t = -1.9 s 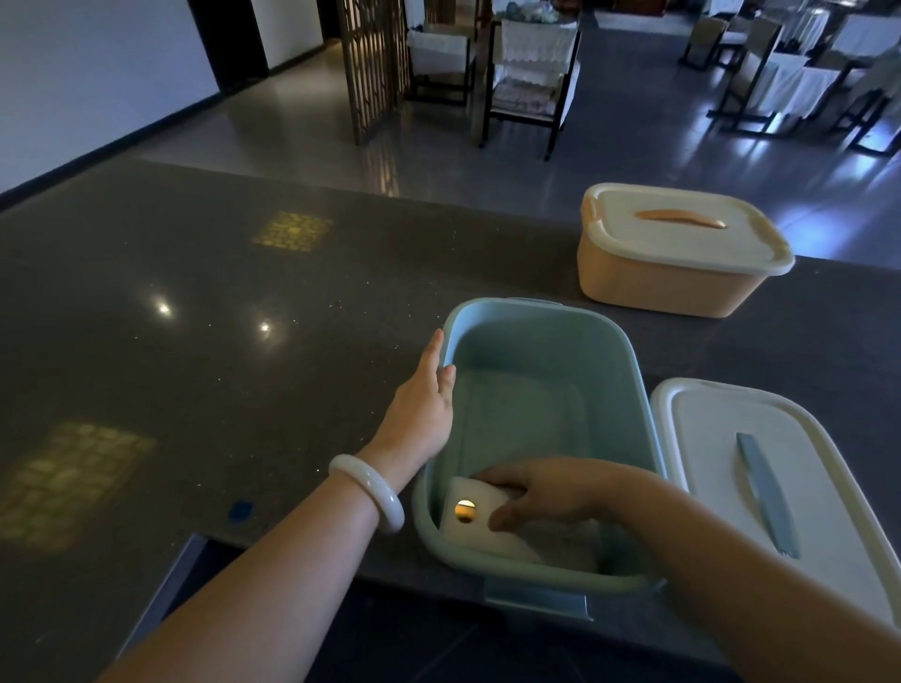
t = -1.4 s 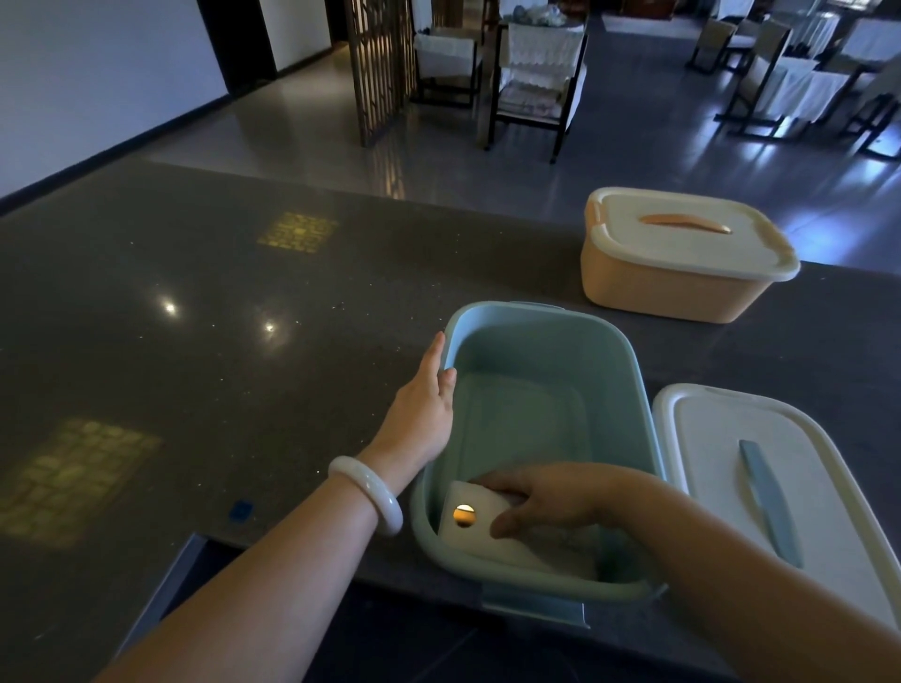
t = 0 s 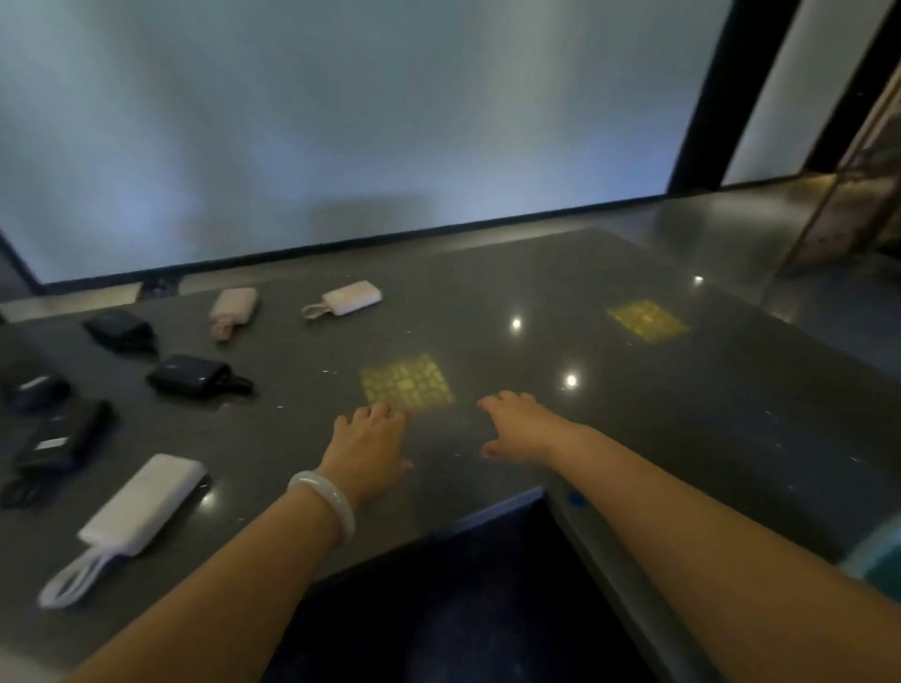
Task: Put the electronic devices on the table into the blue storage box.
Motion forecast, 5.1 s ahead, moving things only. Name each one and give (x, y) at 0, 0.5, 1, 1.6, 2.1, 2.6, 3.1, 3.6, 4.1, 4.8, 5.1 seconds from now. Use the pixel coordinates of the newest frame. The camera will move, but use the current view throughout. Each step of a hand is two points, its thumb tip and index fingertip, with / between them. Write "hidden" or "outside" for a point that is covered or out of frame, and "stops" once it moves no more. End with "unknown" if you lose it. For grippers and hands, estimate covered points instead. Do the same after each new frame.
pink power bank with strap: (352, 297) (352, 297) (352, 297) (348, 299) (345, 324) (354, 335) (425, 365) (660, 387) outside outside outside
pink power bank with strap: (234, 306) (234, 306) (234, 306) (228, 302) (245, 317) (269, 334) (350, 349) (555, 362) (882, 500) (899, 540) outside
left hand: (415, 460)/(407, 410) (241, 427)/(231, 382) (282, 351)/(270, 323) (268, 309)/(250, 285) (258, 329)/(259, 303) (290, 337)/(244, 321) (363, 358)/(339, 334) (572, 378)/(555, 347) outside/(865, 455) outside/(895, 476) outside
right hand: (478, 450)/(481, 403) (301, 408)/(307, 367) (327, 341)/(333, 314) (305, 299)/(325, 294) (322, 337)/(319, 318) (326, 331)/(371, 305) (399, 366)/(437, 340) (619, 380)/(687, 353) outside outside/(868, 629) outside/(872, 624)

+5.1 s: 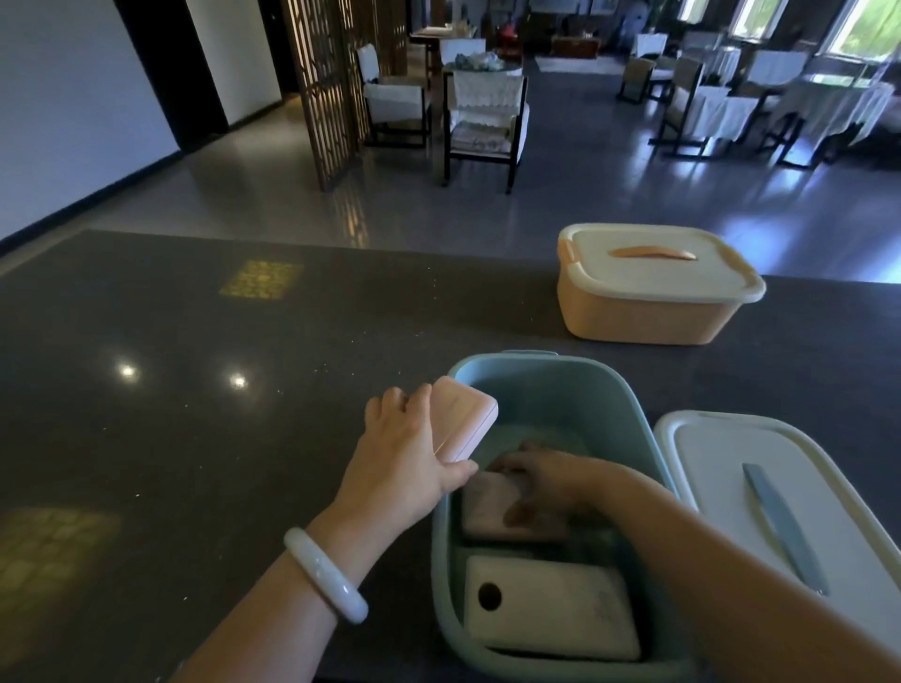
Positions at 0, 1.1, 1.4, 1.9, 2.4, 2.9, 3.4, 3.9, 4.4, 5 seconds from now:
pink power bank with strap: (512, 508) (511, 528) stops
pink power bank with strap: (455, 425) (493, 389) (518, 418) (511, 401) (504, 438) (501, 457) (502, 467) stops
left hand: (478, 457)/(430, 369) (518, 416)/(452, 344) (485, 349)/(497, 353) (492, 362)/(491, 361) (449, 405)/(443, 379) (450, 406)/(438, 381) (451, 405)/(438, 381) (460, 401)/(449, 380) (257, 514)/(210, 458) outside
right hand: (505, 519)/(486, 464) (510, 384)/(485, 401) (527, 373)/(501, 381) (491, 446)/(518, 372) (508, 467)/(496, 418) (493, 476)/(475, 424) (499, 488)/(479, 435) (507, 441)/(496, 418) (335, 422)/(305, 397) outside

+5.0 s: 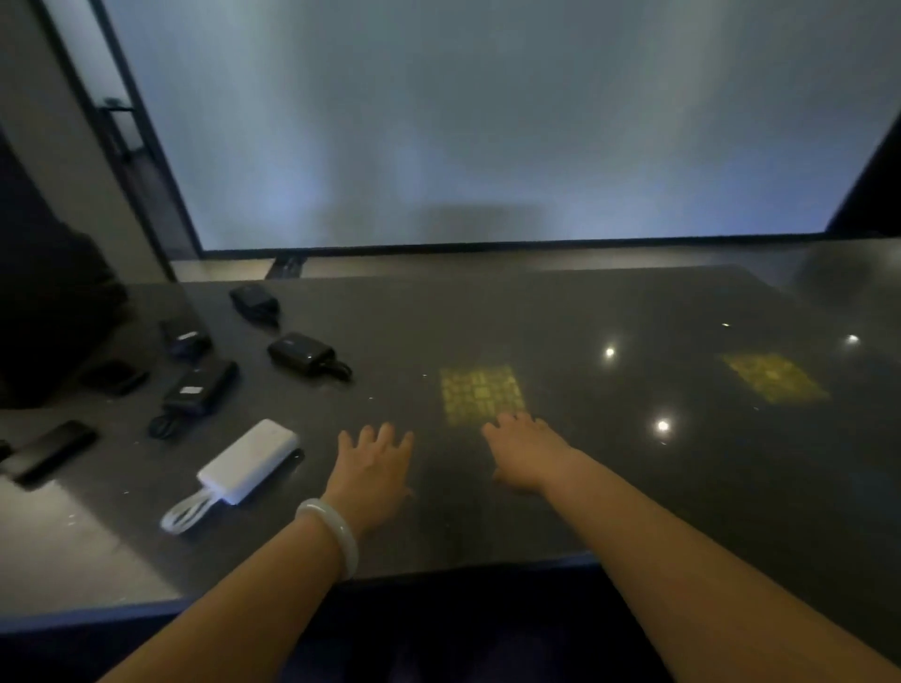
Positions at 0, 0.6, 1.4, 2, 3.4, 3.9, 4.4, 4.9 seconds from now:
white power bank with loop cable: (248, 459) (246, 440) (243, 408) (344, 408) outside outside outside outside
glossy black Anker power bank: (301, 353) (301, 353) (295, 352) (445, 395) outside outside outside outside
left hand: (415, 485)/(413, 421) (281, 458)/(252, 409) (282, 422)/(245, 382) (374, 427)/(349, 381) outside outside outside outside
right hand: (498, 467)/(491, 434) (315, 406)/(327, 368) (282, 368)/(314, 340) (426, 415)/(462, 387) outside outside outside outside

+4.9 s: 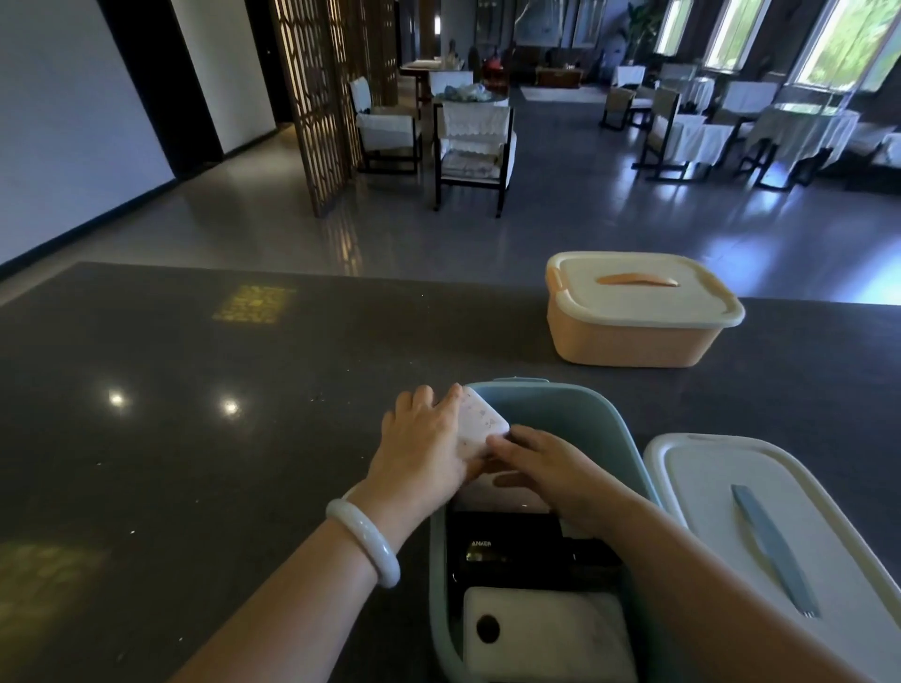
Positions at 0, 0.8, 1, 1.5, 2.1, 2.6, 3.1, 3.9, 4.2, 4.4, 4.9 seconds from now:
white power bank with loop cable: (472, 425) (496, 472) (502, 454) (515, 443) (504, 476) (504, 485) stops
left hand: (485, 444)/(462, 371) (493, 416)/(491, 402) (476, 403)/(473, 393) (462, 416)/(447, 389) (454, 420)/(443, 389) (450, 424)/(442, 392) (452, 423)/(443, 392) (346, 482)/(326, 455) (147, 646)/(100, 596) outside unknown
right hand: (486, 441)/(476, 451) (520, 417)/(499, 431) (486, 455)/(511, 451) (509, 477)/(512, 424) (473, 451)/(487, 454) (461, 469)/(468, 472) (461, 471)/(462, 464) (376, 413)/(369, 399) (189, 573)/(176, 517) outside unknown

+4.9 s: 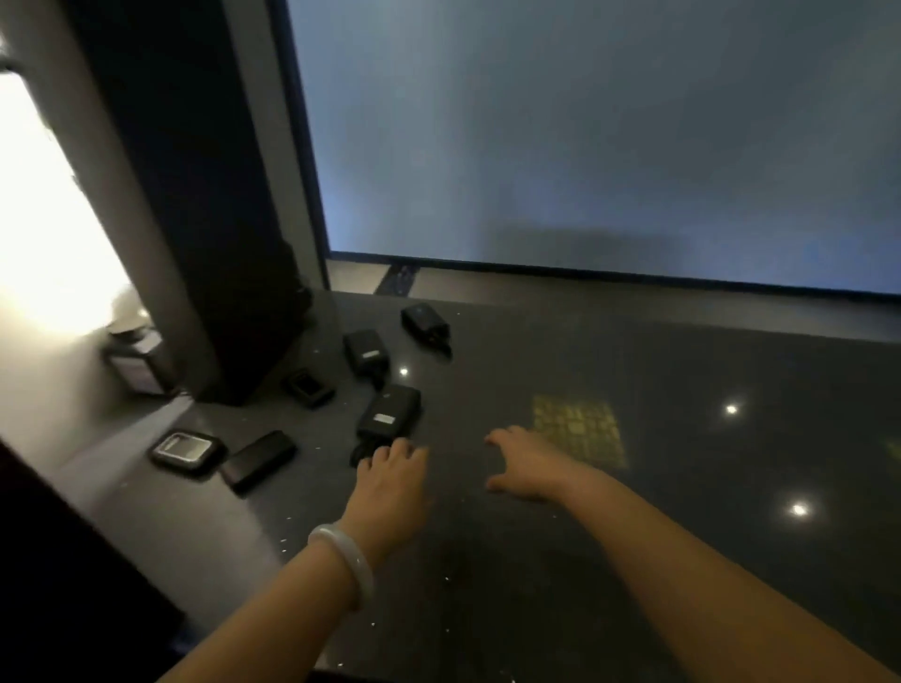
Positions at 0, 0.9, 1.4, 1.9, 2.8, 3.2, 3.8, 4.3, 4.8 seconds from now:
glossy black Anker power bank: (424, 323) (415, 317) (435, 354) (547, 443) hidden hidden hidden hidden hidden
matte black power bank with white label: (390, 413) (390, 418) (390, 418) (451, 447) outside hidden hidden hidden hidden
left hand: (433, 489)/(433, 441) (411, 397)/(375, 378) (416, 405)/(374, 381) (477, 449)/(447, 411) outside unknown
right hand: (483, 485)/(487, 436) (404, 327)/(426, 297) (429, 371)/(437, 336) (535, 462)/(568, 425) unknown

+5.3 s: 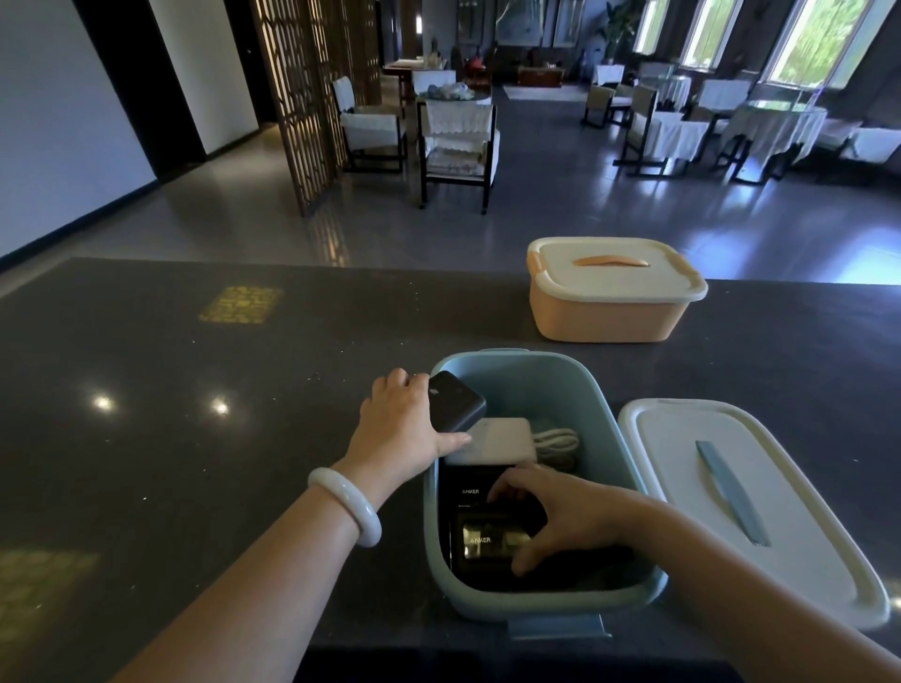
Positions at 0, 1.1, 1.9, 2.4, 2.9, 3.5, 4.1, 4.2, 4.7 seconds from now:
matte black power bank with white label: (448, 407) (487, 400) (509, 464) (504, 475) (503, 475) (489, 488) hidden hidden hidden
left hand: (471, 431)/(432, 377) (461, 374)/(455, 376) (438, 408)/(425, 384) (437, 411)/(424, 386) (440, 410)/(426, 387) (309, 486)/(282, 457) outside unknown
right hand: (510, 561)/(487, 493) (477, 444)/(505, 393) (502, 462)/(490, 428) (487, 455)/(468, 440) (485, 458)/(468, 441) (355, 425)/(340, 406) outside outside unknown

